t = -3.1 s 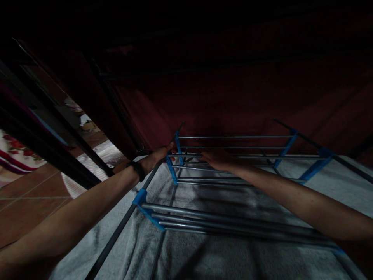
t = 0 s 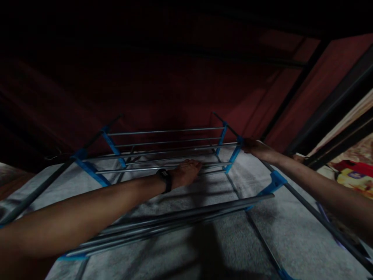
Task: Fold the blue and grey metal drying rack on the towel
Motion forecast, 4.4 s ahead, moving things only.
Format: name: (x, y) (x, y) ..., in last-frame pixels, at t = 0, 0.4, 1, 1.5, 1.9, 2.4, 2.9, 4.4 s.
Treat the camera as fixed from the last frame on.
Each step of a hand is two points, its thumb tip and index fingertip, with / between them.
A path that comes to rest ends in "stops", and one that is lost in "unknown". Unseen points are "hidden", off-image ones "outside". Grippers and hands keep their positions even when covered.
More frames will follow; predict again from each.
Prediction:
right hand: (240, 148)/(237, 143) (235, 143)/(233, 144) (236, 143)/(234, 143) (235, 142)/(231, 144) (234, 143)/(233, 146) (234, 143)/(233, 145) (234, 144)/(233, 143) (238, 146)/(237, 143)

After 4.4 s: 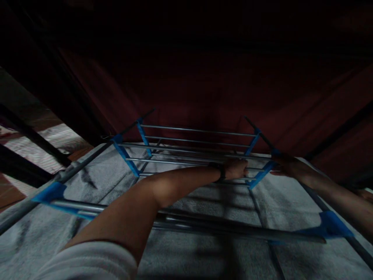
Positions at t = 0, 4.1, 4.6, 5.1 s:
blue and grey metal drying rack: (195, 183) (177, 179) (181, 177) (190, 174)
left hand: (249, 173)/(247, 172) (119, 138)/(130, 145) (123, 137)/(134, 146) (132, 157)/(136, 162)
right hand: (271, 160)/(271, 157) (136, 167)/(132, 161) (184, 194)/(174, 184) (174, 179)/(173, 178)

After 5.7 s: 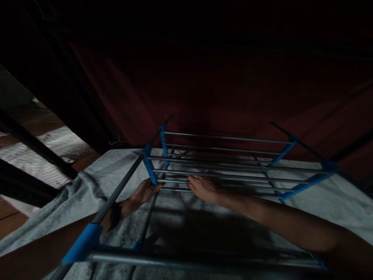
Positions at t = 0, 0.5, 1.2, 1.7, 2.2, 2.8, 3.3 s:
right hand: (189, 186)/(189, 187) (186, 187)/(187, 188) (182, 188)/(182, 187) (182, 187)/(182, 190) stops

